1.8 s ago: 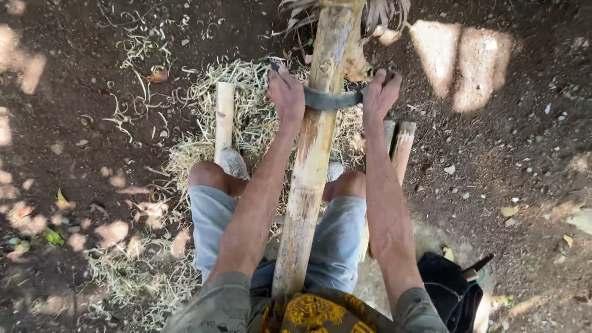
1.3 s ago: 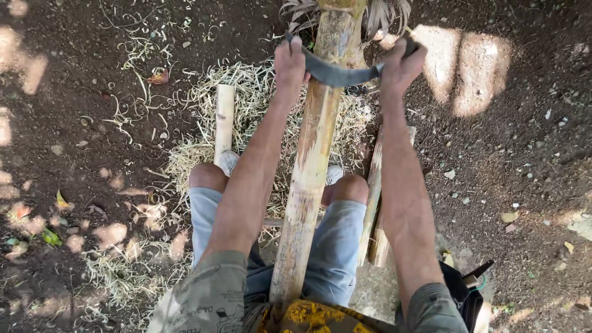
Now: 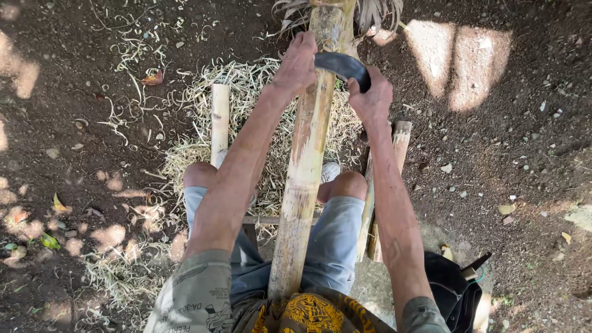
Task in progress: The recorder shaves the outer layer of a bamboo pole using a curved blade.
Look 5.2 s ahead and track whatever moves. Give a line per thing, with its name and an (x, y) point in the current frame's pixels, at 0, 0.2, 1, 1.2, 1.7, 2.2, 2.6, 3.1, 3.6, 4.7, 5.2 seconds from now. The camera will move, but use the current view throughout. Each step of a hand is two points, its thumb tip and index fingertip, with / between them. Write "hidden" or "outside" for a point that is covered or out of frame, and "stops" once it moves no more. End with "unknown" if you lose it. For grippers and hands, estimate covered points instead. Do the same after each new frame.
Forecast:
curved metal blade: (346, 65) (343, 64) (329, 165) (330, 127) (330, 71) (320, 151) (319, 134) (322, 65) (319, 124) (321, 67) (314, 129)
left hand: (310, 57)/(317, 51) (311, 60)/(315, 61) (297, 169)/(293, 165) (302, 128)/(301, 123) (305, 71)/(303, 71) (293, 153)/(290, 152) (297, 137)/(290, 129) (300, 70)/(292, 67) (294, 127)/(285, 123) (293, 72)/(287, 74) (284, 132)/(279, 130)
right hand: (354, 80)/(360, 74) (346, 73)/(360, 77) (323, 171)/(343, 173) (322, 137)/(345, 142) (327, 75)/(346, 75) (316, 158)/(336, 156) (320, 143)/(334, 137) (330, 79)/(346, 79) (327, 137)/(347, 133) (334, 83)/(351, 79) (330, 144)/(345, 143)

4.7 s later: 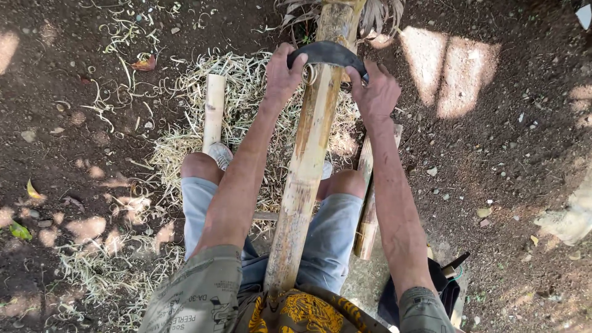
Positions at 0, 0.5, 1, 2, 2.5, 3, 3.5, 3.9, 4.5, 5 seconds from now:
curved metal blade: (333, 53) (323, 114) (322, 122) (330, 105) (342, 87) (347, 66) (336, 124) (337, 136) (352, 68) (342, 131)
left hand: (304, 55)/(297, 58) (293, 116)/(286, 114) (298, 127)/(285, 124) (304, 109)/(287, 107) (317, 88)/(304, 88) (326, 66)/(309, 62) (315, 126)/(296, 124) (316, 140)/(300, 139) (334, 69)/(318, 62) (323, 133)/(307, 124)
right hand: (346, 69)/(363, 67) (339, 129)/(353, 130) (333, 137)/(345, 137) (341, 119)/(353, 122) (352, 99)/(362, 100) (355, 81)/(366, 88) (345, 138)/(357, 137) (348, 149)/(353, 149) (356, 86)/(364, 93) (350, 144)/(360, 141)

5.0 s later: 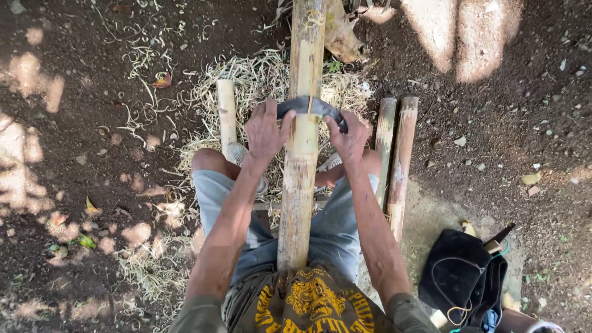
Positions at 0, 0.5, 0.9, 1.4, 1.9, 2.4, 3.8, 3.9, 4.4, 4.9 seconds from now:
curved metal blade: (314, 105) (317, 85) (320, 35) (318, 71) (319, 142) (323, 40) (321, 81) (322, 60) (323, 44) (317, 83)
left hand: (293, 110)/(277, 104) (296, 88)/(283, 91) (302, 37)/(284, 36) (297, 74)/(280, 71) (297, 148)/(283, 146) (306, 42)/(292, 39) (304, 84)/(292, 76) (302, 64)/(289, 54) (305, 48)/(291, 39) (298, 87)/(284, 81)
right hand: (326, 117)/(339, 113) (328, 97)/(338, 100) (330, 49)/(339, 54) (328, 84)/(337, 89) (329, 152)/(335, 150) (335, 56)/(343, 61) (331, 94)/(337, 96) (331, 75)/(340, 76) (330, 60)/(335, 60) (327, 95)/(332, 95)

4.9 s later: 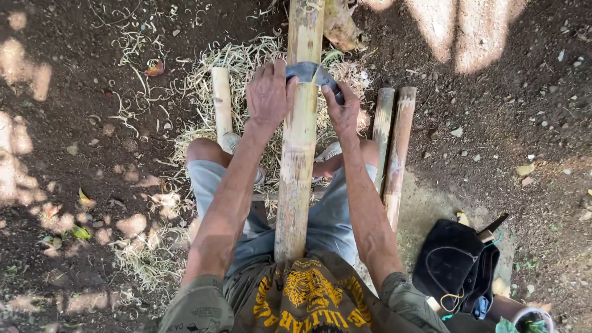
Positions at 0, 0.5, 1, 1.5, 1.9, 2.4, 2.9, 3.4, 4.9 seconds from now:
curved metal blade: (314, 74) (309, 143) (297, 131) (301, 123) (299, 100) (304, 25) (302, 45) (304, 97) (303, 68)
left hand: (295, 79)/(281, 72) (284, 154)/(271, 149) (289, 226)/(288, 203) (294, 223)/(283, 203) (283, 179)/(266, 155) (278, 32)/(274, 27) (275, 51)/(268, 42) (275, 107)/(264, 94) (277, 76)/(267, 64)
right hand: (324, 87)/(329, 87) (321, 154)/(330, 150) (317, 149)/(329, 152) (324, 147)/(334, 156) (320, 119)/(333, 127) (320, 40)/(332, 47) (315, 59)/(331, 66) (318, 112)/(331, 116) (318, 82)/(334, 91)

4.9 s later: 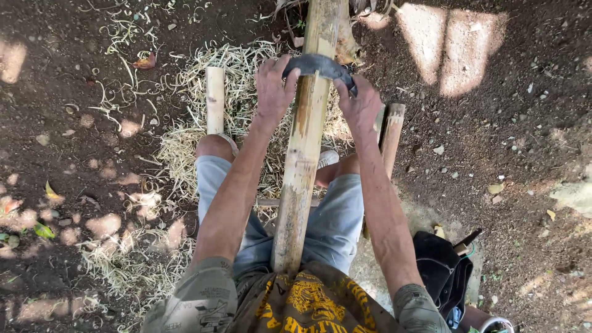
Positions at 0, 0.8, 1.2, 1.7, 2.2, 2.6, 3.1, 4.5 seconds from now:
curved metal blade: (323, 65) (317, 100) (320, 33) (317, 82) (310, 160) (314, 98) (317, 30) (312, 55)
left hand: (297, 70)/(288, 57) (288, 106)/(282, 95) (294, 40)/(286, 27) (291, 89)/(282, 76) (280, 168)/(273, 155) (286, 105)/(282, 96) (292, 37)/(285, 26) (285, 62)/(283, 58)
right hand: (336, 80)/(349, 89) (330, 112)/(343, 119) (336, 47)/(349, 56) (332, 95)/(344, 102) (324, 170)/(337, 170) (326, 110)/(344, 120) (332, 45)/(345, 53) (328, 65)/(342, 73)

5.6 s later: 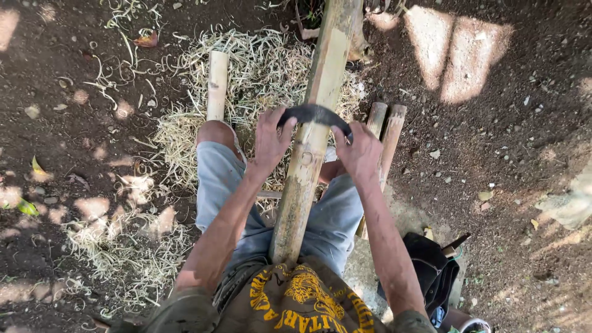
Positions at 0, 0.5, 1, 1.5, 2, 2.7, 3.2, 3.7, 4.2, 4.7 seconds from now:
curved metal blade: (319, 114) (323, 93) (333, 19) (327, 59) (315, 138) (350, 155) (349, 145) (347, 85) (348, 15) (345, 52)
long bamboo pole: (313, 133) (313, 133) (313, 133) (313, 133) (313, 133) (313, 148) (316, 140) (313, 125) stops
left hand: (293, 119)/(284, 106) (294, 99)/(293, 92) (307, 28)/(303, 20) (300, 65)/(297, 58) (286, 145)/(282, 134) (315, 229)/(305, 200) (322, 221)/(297, 192) (330, 75)/(326, 56) (322, 16)/(316, 13) (317, 50)/(310, 40)
right hand: (335, 126)/(348, 130) (336, 106)/(352, 114) (349, 32)/(362, 39) (342, 74)/(356, 78) (330, 146)/(343, 151) (355, 190)/(350, 199) (359, 179)/(354, 190) (356, 104)/(363, 114) (359, 31)/(370, 43) (354, 67)/(363, 72)

